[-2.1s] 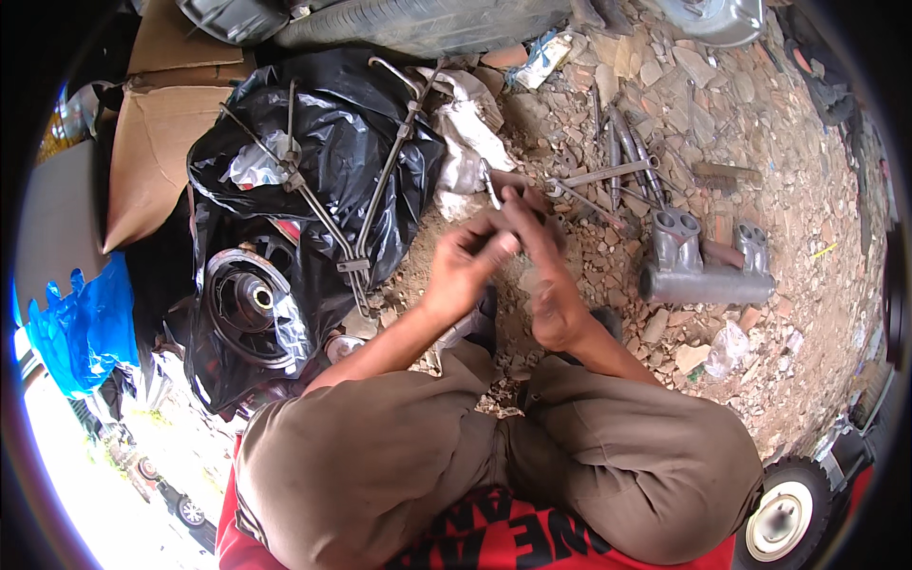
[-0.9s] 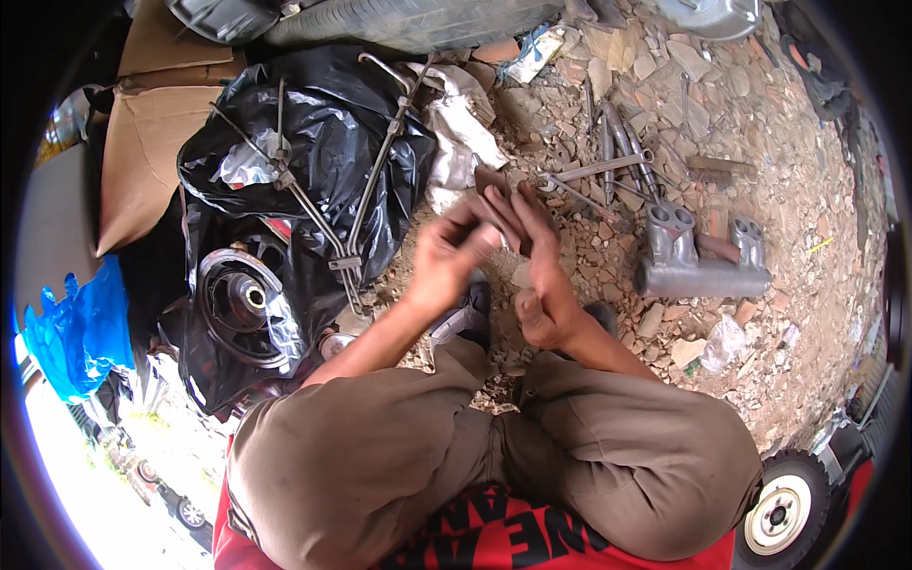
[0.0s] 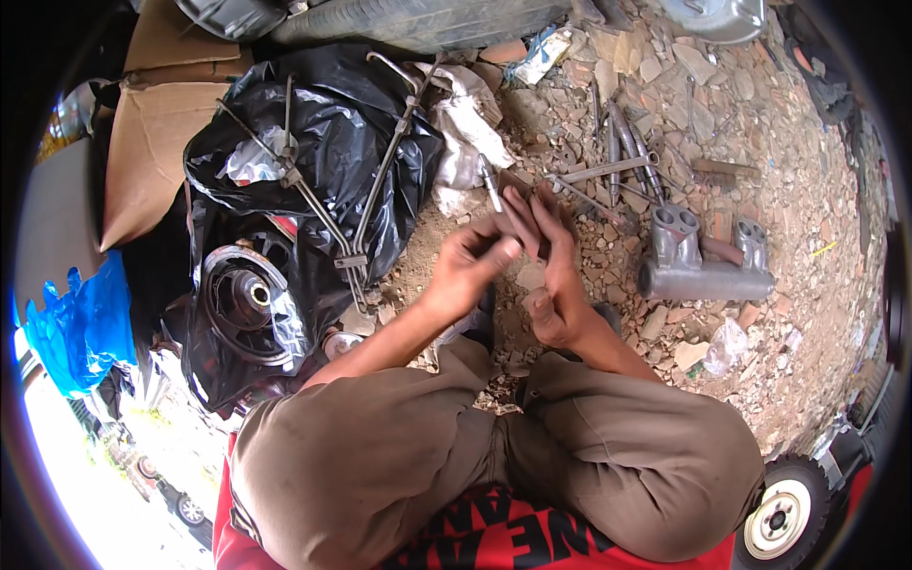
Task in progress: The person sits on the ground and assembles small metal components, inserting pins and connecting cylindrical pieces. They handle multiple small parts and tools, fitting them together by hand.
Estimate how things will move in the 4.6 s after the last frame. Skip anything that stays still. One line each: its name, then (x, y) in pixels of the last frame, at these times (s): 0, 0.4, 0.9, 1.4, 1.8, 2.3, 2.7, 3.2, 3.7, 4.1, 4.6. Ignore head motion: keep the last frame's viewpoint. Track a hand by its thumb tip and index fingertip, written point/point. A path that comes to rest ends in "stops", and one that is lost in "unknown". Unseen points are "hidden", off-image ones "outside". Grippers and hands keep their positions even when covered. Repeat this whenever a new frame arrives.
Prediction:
folded brown sandpaper: (520, 217) (510, 222) (511, 222) (511, 220) (509, 204) (507, 206) (510, 200) (513, 201) (512, 198) (494, 217) (517, 231)
small flat metal plate with holes: (509, 232) (483, 203) (485, 203) (486, 206) (494, 215) (502, 226) (508, 234) (510, 234) (511, 232) (484, 178) (494, 187)
left hand: (514, 244)/(524, 224) (488, 220)/(505, 203) (495, 222)/(507, 212) (498, 226)/(510, 219) (494, 222)/(509, 210) (504, 228)/(513, 216) (507, 238)/(518, 225) (505, 230)/(516, 215) (510, 228)/(516, 217) (463, 183)/(494, 166) (472, 203)/(496, 163)
right hand: (526, 300)/(530, 203) (520, 305)/(525, 202) (523, 301)/(529, 201) (524, 301)/(526, 200) (518, 300)/(525, 199) (517, 298)/(524, 202) (520, 292)/(529, 199) (522, 297)/(531, 203) (528, 294)/(531, 206) (484, 275)/(511, 210) (496, 259)/(526, 206)

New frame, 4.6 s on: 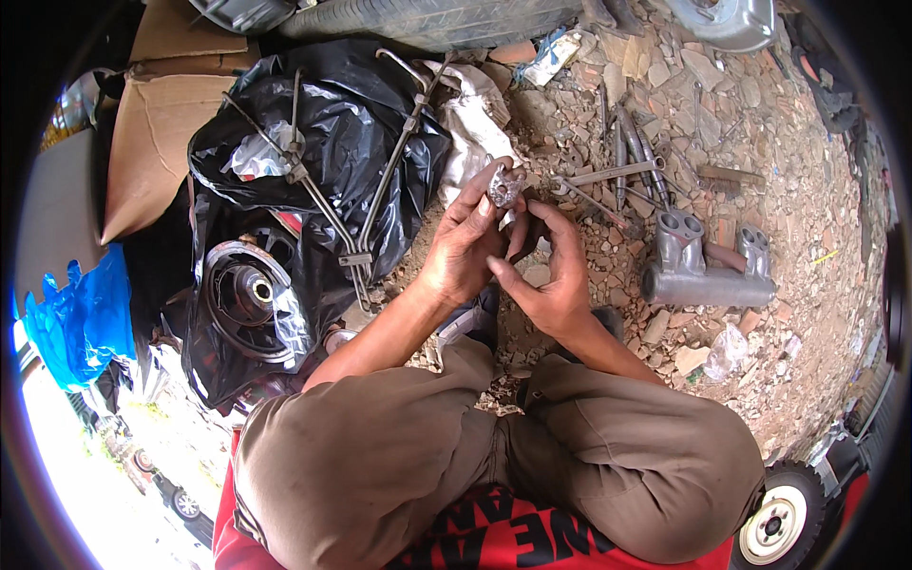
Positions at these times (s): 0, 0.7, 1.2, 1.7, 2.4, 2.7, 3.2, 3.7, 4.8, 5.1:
folded brown sandpaper: (524, 232) (526, 217) (525, 220) (522, 211) (525, 199) (518, 211) (510, 221) (519, 216) (529, 198) (521, 215)
small flat metal plate with holes: (503, 188) (512, 202) (509, 201) (508, 202) (508, 212) (500, 211) (501, 214) (503, 218) (508, 214) hidden
left hand: (481, 203)/(505, 164) (504, 218)/(521, 185) (504, 218)/(518, 187) (503, 220)/(515, 186) (502, 223)/(512, 191) (498, 215)/(510, 189) (502, 223)/(515, 198) (502, 227)/(516, 205) (511, 227)/(516, 196) (507, 231)/(512, 191)
right hand: (503, 261)/(534, 208) (540, 241)/(540, 211) (533, 241)/(538, 210) (529, 243)/(523, 209) (534, 240)/(516, 205) (534, 227)/(516, 197) (533, 235)/(509, 207) (546, 225)/(523, 193) stops

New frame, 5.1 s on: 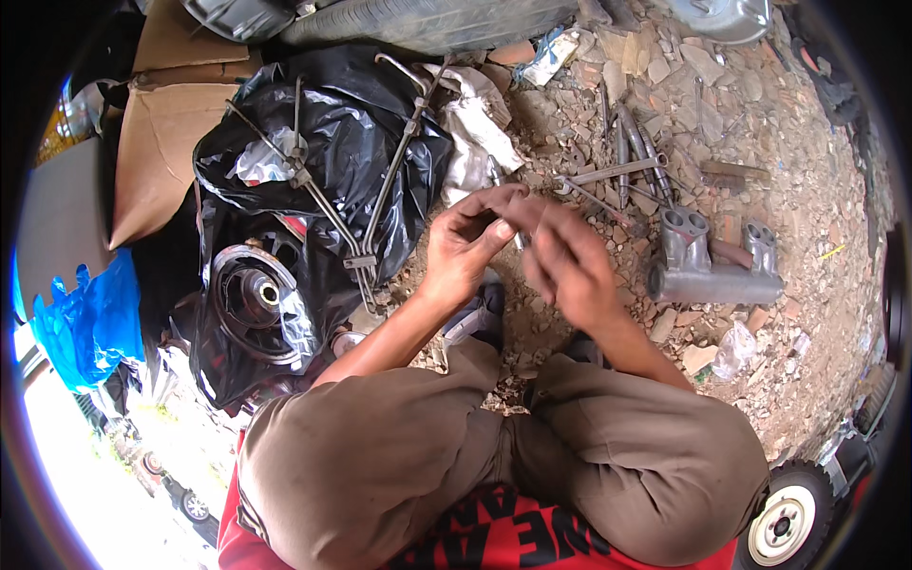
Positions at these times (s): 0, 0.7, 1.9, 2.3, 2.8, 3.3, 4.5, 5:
folded brown sandpaper: (522, 214) (516, 226) (525, 181) (618, 174) (528, 219) (522, 218) (548, 201) (570, 212)
small flat metal plate with holes: hidden hidden (517, 207) (507, 202) (506, 202) (498, 193) (512, 208) (541, 217)
left hand: (508, 230)/(514, 190) (511, 226)/(519, 196) (504, 222)/(520, 192) (475, 217)/(519, 170) (477, 219)/(516, 175) (482, 213)/(516, 181) (516, 220)/(513, 177) (539, 242)/(536, 183)
right hand: (549, 226)/(521, 194) (552, 226)/(522, 199) (556, 204)/(536, 172) (631, 186)/(625, 153) (544, 250)/(532, 208) (538, 246)/(520, 207) (562, 223)/(551, 208) (551, 225)/(552, 212)

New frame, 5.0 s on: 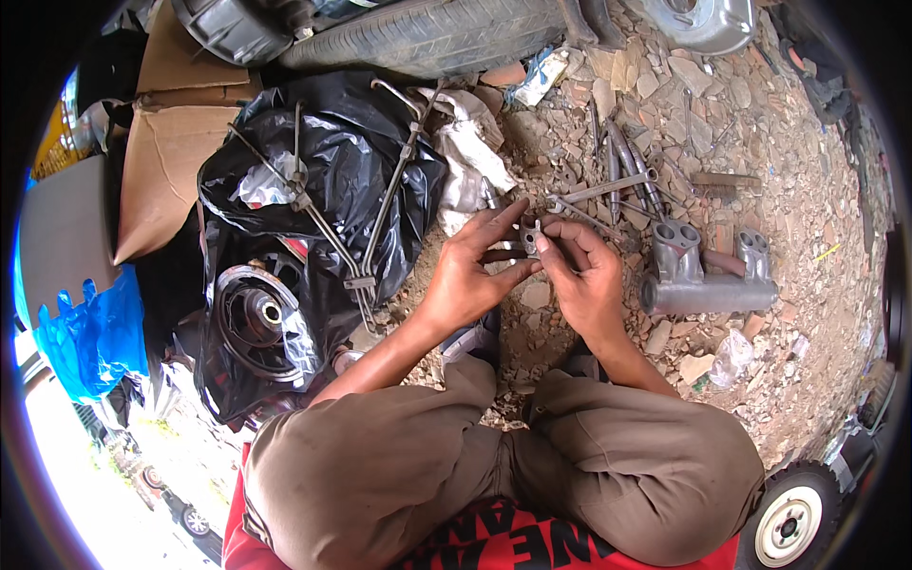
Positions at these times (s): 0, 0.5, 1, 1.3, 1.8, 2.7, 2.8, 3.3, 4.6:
folded brown sandpaper: (559, 232) (574, 214) (503, 242) (498, 244) (513, 243) (508, 246) (505, 250) (507, 252) (516, 247)
small flat metal plate with holes: (530, 238) (497, 224) (489, 228) (482, 231) (499, 236) stops
left hand: (529, 263)/(525, 205) (494, 239)/(507, 200) (489, 253)/(506, 207) (486, 260)/(508, 223) (486, 247)/(511, 215) (515, 279)/(523, 241) (501, 258)/(512, 223) (496, 257)/(509, 221) (506, 271)/(516, 232)
right hand: (540, 245)/(542, 232) (580, 233)/(578, 200) (511, 271)/(495, 230) (523, 273)/(499, 231) (532, 267)/(511, 236) (537, 263)/(509, 231) (533, 269)/(507, 238) (530, 271)/(506, 241) (538, 267)/(516, 232)

